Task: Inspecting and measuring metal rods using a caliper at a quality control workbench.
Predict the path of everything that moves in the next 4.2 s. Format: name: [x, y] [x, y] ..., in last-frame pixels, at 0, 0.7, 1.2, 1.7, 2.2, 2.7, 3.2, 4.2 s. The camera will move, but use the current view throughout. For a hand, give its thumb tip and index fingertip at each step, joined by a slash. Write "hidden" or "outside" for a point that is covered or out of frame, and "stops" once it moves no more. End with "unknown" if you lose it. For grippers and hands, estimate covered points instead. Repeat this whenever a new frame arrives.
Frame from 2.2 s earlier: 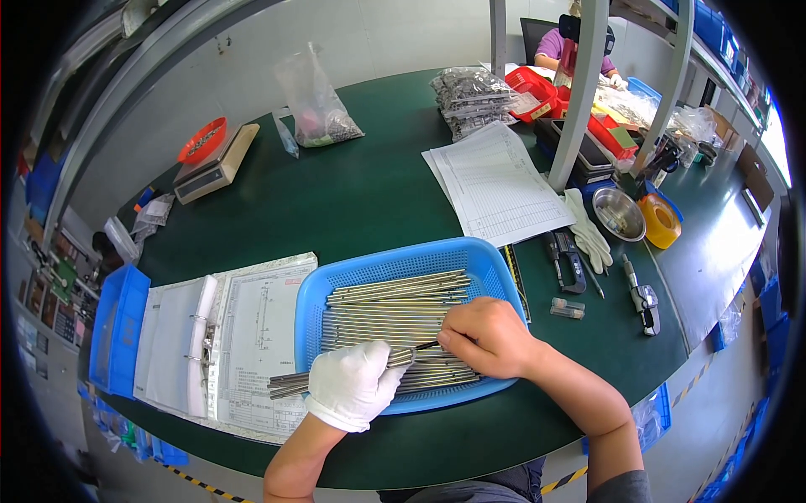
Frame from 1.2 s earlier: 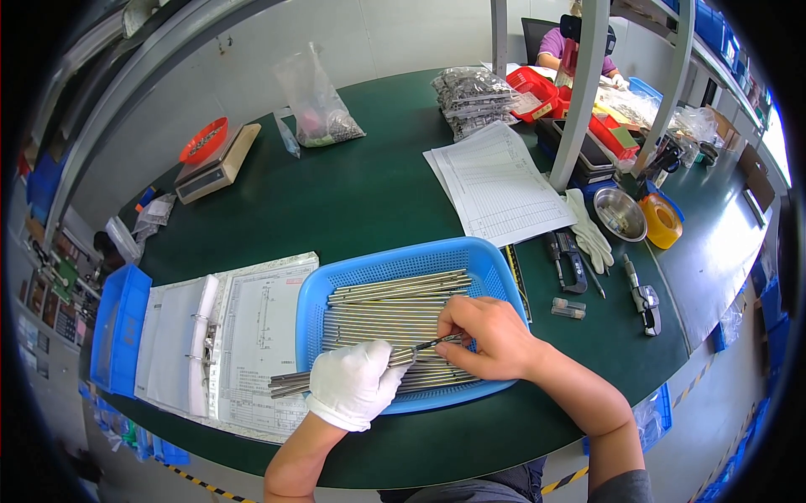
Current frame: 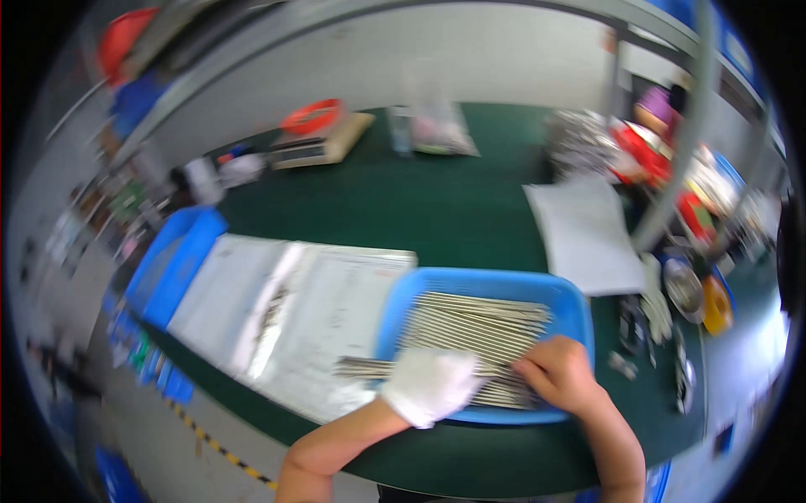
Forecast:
small black plug gauge: [510, 367] [530, 359] [520, 366] [507, 366] [502, 365] [499, 369] [513, 366] [494, 371]
right hand: [513, 369]/[524, 370] [521, 369]/[525, 358] [511, 374]/[515, 360] [505, 369]/[509, 360] [499, 375]/[506, 361] [504, 372]/[513, 362] stops

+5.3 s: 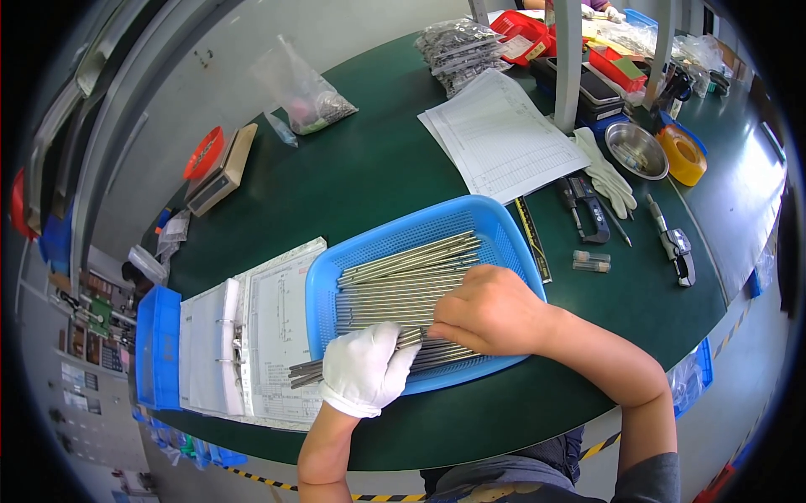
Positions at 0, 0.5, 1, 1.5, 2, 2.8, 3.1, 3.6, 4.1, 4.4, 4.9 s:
small black plug gauge: [428, 332] [448, 323] [435, 319] [437, 314] [440, 313] [442, 314] [442, 315] [442, 316] stops
right hand: [435, 336]/[444, 321] [438, 334]/[448, 318] [445, 315]/[461, 313] [446, 307]/[461, 311] [439, 317]/[450, 311] [442, 320]/[451, 312] [441, 321]/[452, 312] [440, 323]/[453, 313] [441, 327]/[453, 316] [439, 332]/[449, 315] [446, 324]/[454, 314]

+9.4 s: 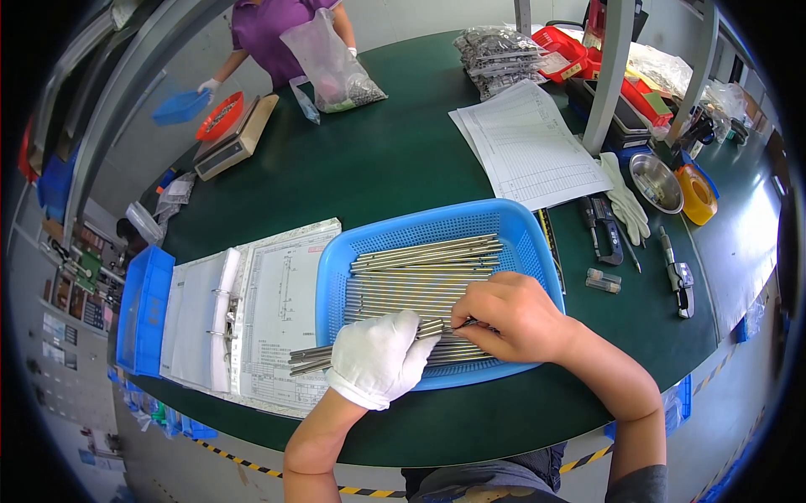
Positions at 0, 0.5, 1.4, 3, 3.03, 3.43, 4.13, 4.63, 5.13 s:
right hand: [464, 331]/[463, 322] [455, 333]/[470, 325] [451, 330]/[461, 314] [479, 320]/[489, 315] [479, 320]/[489, 314] [477, 321]/[486, 314] [475, 320]/[492, 317] [476, 324]/[490, 318] [469, 322]/[487, 325]

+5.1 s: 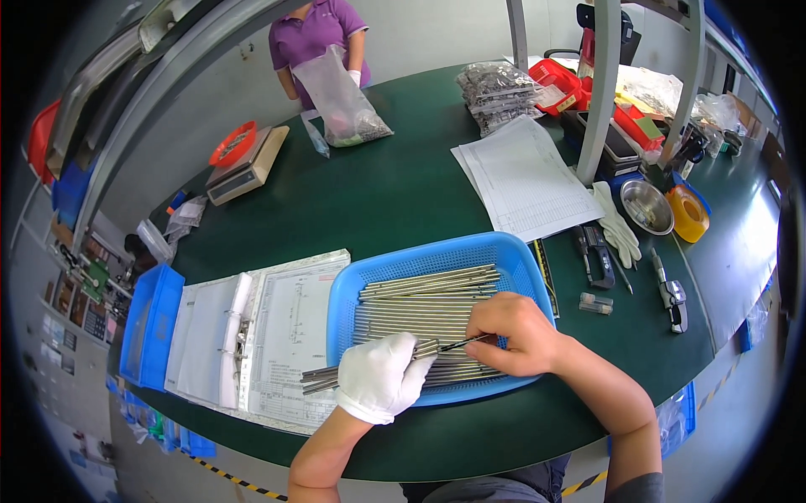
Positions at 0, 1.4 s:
small black plug gauge: [465, 341] [481, 337]
left hand: [425, 355]/[408, 355] [447, 354]/[423, 356]

